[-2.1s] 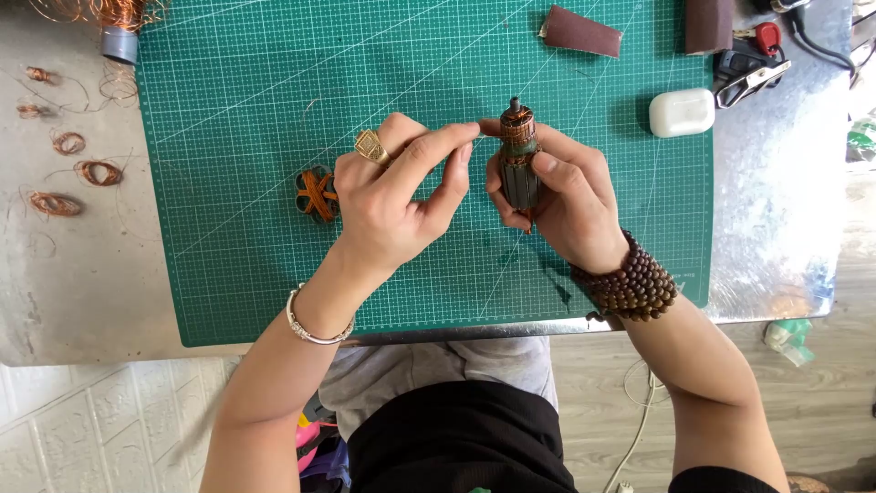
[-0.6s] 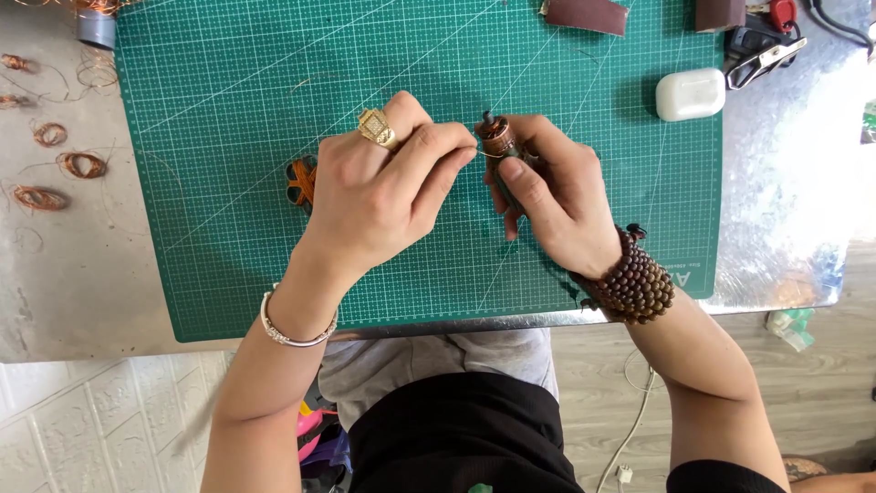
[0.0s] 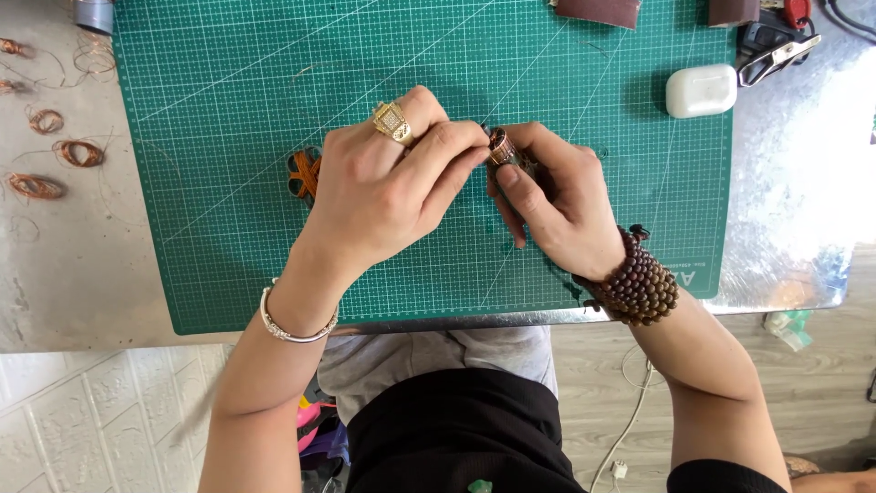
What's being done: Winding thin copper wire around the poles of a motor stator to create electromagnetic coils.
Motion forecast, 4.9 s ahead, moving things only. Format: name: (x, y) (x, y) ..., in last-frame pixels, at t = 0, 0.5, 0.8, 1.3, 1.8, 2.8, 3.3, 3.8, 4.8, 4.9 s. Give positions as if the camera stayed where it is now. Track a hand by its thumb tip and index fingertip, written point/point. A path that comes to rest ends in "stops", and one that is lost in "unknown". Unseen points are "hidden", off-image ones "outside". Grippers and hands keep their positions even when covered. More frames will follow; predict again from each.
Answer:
motor armature with copper windings: (513, 162) (519, 169) (526, 171) (542, 174) (550, 177) (549, 206) (515, 198) (538, 171) (552, 182) (554, 183)
thin copper wire strand: (490, 148) (500, 157) (511, 163) (528, 164) (537, 177) (525, 166) (495, 170) (525, 183) (537, 178) (536, 178)
left hand: (481, 135)/(472, 137) (493, 147)/(481, 148) (503, 155)/(493, 152) (516, 167)/(519, 155) (525, 177)/(530, 165) (516, 176)/(524, 171) (491, 155)/(471, 163) (506, 169)/(510, 172) (525, 180)/(523, 172) (523, 180)/(518, 170)
right hand: (501, 165)/(483, 159) (501, 169)/(505, 183) (511, 175)/(513, 189) (544, 154)/(530, 182) (552, 162)/(537, 187) (547, 178)/(528, 212) (500, 203)/(521, 204) (526, 173)/(542, 176) (545, 163)/(553, 199) (550, 161)/(540, 193)

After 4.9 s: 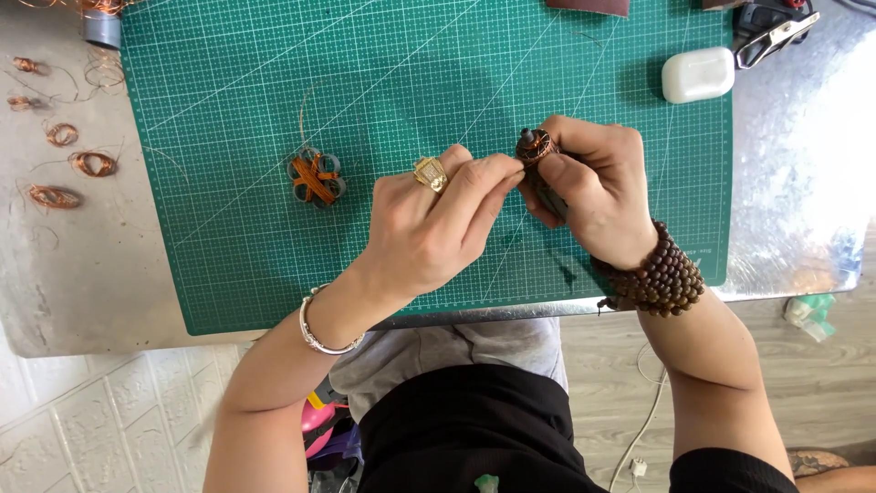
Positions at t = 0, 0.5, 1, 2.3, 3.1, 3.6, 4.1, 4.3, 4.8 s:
motor armature with copper windings: (545, 173) (547, 182) (547, 185) (522, 149) (535, 146) (532, 151) (543, 169) (547, 173) (546, 179)
thin copper wire strand: (526, 167) (519, 163) (512, 153) (506, 156) (513, 153) (516, 151) (515, 147) stops
left hand: (512, 170)/(507, 161) (508, 170)/(505, 158) (501, 160)/(500, 155) (498, 157)/(492, 155) (506, 158)/(501, 150) (502, 154)/(507, 151) stops
right hand: (539, 150)/(532, 183) (545, 155)/(525, 192) (547, 153)/(521, 197) (486, 160)/(536, 148) (513, 142)/(544, 156) (524, 146)/(529, 188) (539, 143)/(520, 181) (546, 143)/(519, 185) (547, 148)/(517, 192)

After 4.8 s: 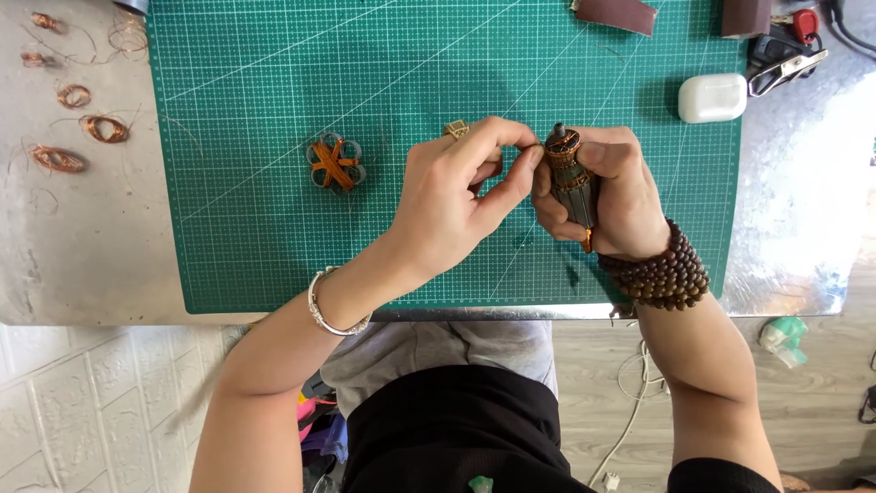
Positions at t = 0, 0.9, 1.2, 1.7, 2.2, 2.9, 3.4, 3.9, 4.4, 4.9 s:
motor armature with copper windings: (571, 182) (543, 172) (548, 160) (512, 180) (509, 186) (529, 177) (555, 151) (515, 179) (556, 134) (579, 135)
thin copper wire strand: (542, 145) (537, 159) (545, 168) (523, 150) (532, 153) (534, 157) (551, 173) (539, 156) (565, 181) (550, 154)
left hand: (532, 150)/(539, 150) (525, 152)/(518, 157) (523, 155)/(529, 172) (516, 136)/(510, 140) (526, 144)/(515, 146) (522, 147)/(511, 154) (539, 168)/(530, 168) (527, 146)/(523, 147) (560, 184)/(563, 174) (539, 166)/(545, 161)
right hand: (576, 152)/(541, 193) (520, 170)/(560, 173) (510, 166)/(573, 172) (507, 178)/(543, 189) (488, 191)/(526, 178) (506, 171)/(549, 166) (511, 182)/(577, 155) (475, 191)/(534, 169) (531, 152)/(565, 137) (564, 133)/(592, 130)

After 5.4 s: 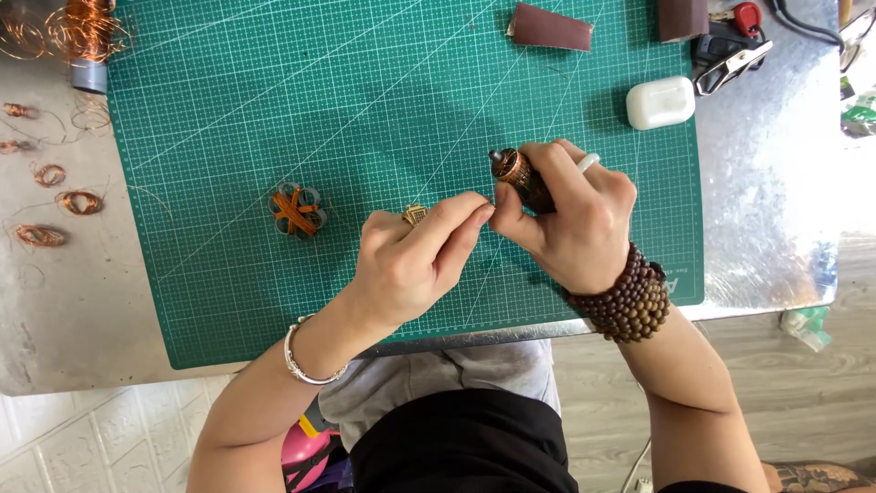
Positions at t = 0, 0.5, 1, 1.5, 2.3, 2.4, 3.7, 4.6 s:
motor armature with copper windings: (526, 181) (527, 183) (515, 212) (514, 213) (500, 200) (499, 203) (494, 201) (484, 188)
thin copper wire strand: (493, 203) (489, 193) (485, 191) (486, 185) (473, 187) (470, 188) (466, 182) (455, 172)
left hand: (476, 207)/(494, 202) (473, 195)/(490, 196) (471, 194)/(485, 194) (473, 190)/(484, 190) (468, 189)/(469, 189) (465, 193)/(467, 189) (464, 183)/(463, 186) (452, 174)/(449, 176)
right hand: (501, 180)/(517, 168) (504, 179)/(513, 198) (510, 191)/(493, 225) (506, 199)/(485, 208) (499, 184)/(477, 186) (498, 188)/(480, 190) (489, 187)/(480, 185) (474, 184)/(454, 168)

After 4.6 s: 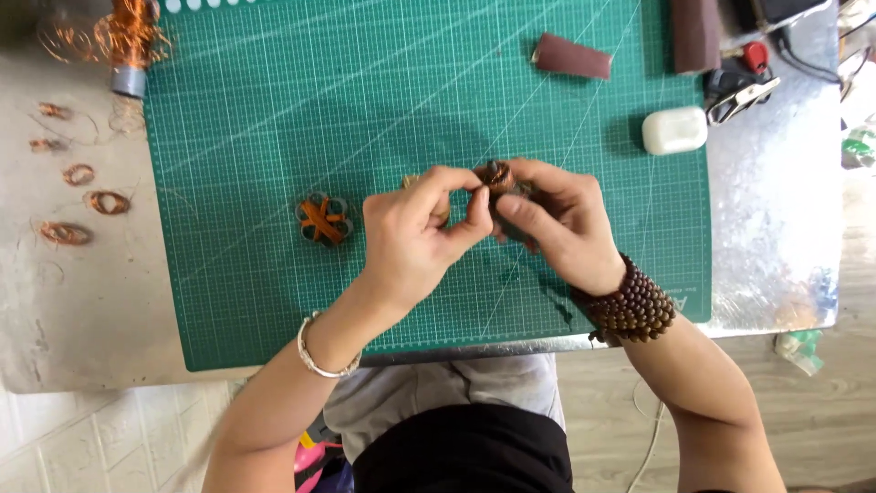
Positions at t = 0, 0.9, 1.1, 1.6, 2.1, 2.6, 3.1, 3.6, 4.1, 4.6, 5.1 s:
motor armature with copper windings: (511, 203) (524, 213) (524, 218) (528, 220) (528, 218) (532, 211) (530, 210) (534, 216) (532, 221) (531, 220) (520, 216)
thin copper wire strand: (486, 186) (497, 193) (496, 199) (499, 201) (499, 200) (502, 203) (508, 214) (500, 205) (499, 201) (498, 195) (496, 194)
left hand: (483, 188)/(480, 190) (494, 197)/(492, 199) (492, 201)/(492, 203) (495, 202)/(496, 205) (495, 205)/(496, 205) (491, 206)/(497, 203) (497, 219)/(509, 213) (488, 205)/(497, 203) stops
right hand: (502, 198)/(482, 182) (524, 193)/(500, 220) (521, 200)/(496, 225) (528, 207)/(499, 216) (526, 203)/(499, 220) (532, 196)/(505, 211) (531, 196)/(501, 207) (531, 203)/(504, 211) (537, 203)/(507, 216) (514, 223)/(516, 186) (531, 208)/(503, 201)

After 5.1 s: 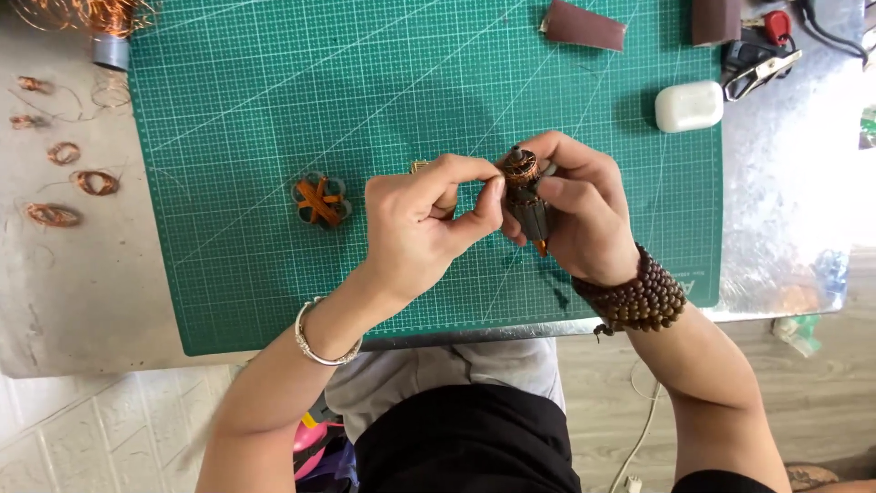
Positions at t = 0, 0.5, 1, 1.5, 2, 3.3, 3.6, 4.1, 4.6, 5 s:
motor armature with copper windings: (527, 197) (534, 201) (523, 196) (533, 205) (536, 223) (522, 195) (523, 197) (521, 191) (504, 204) (512, 187)
thin copper wire strand: (502, 174) (508, 178) (498, 171) (508, 176) (516, 197) (498, 177) (498, 175) (490, 168) (492, 181) (502, 168)
left hand: (496, 180)/(501, 180) (505, 185)/(507, 184) (496, 176)/(498, 175) (504, 181)/(502, 180) (513, 199)/(527, 153) (493, 181)/(500, 186) (491, 178)/(497, 186) (489, 171)/(493, 171) (492, 183)/(505, 156) (500, 177)/(505, 145)
right hand: (539, 189)/(509, 181) (541, 186)/(524, 189) (512, 182)/(511, 164) (534, 184)/(527, 183) (538, 204)/(508, 189) (531, 183)/(503, 200) (515, 196)/(505, 173) (488, 218)/(512, 168) (503, 201)/(493, 195) (517, 180)/(485, 187)

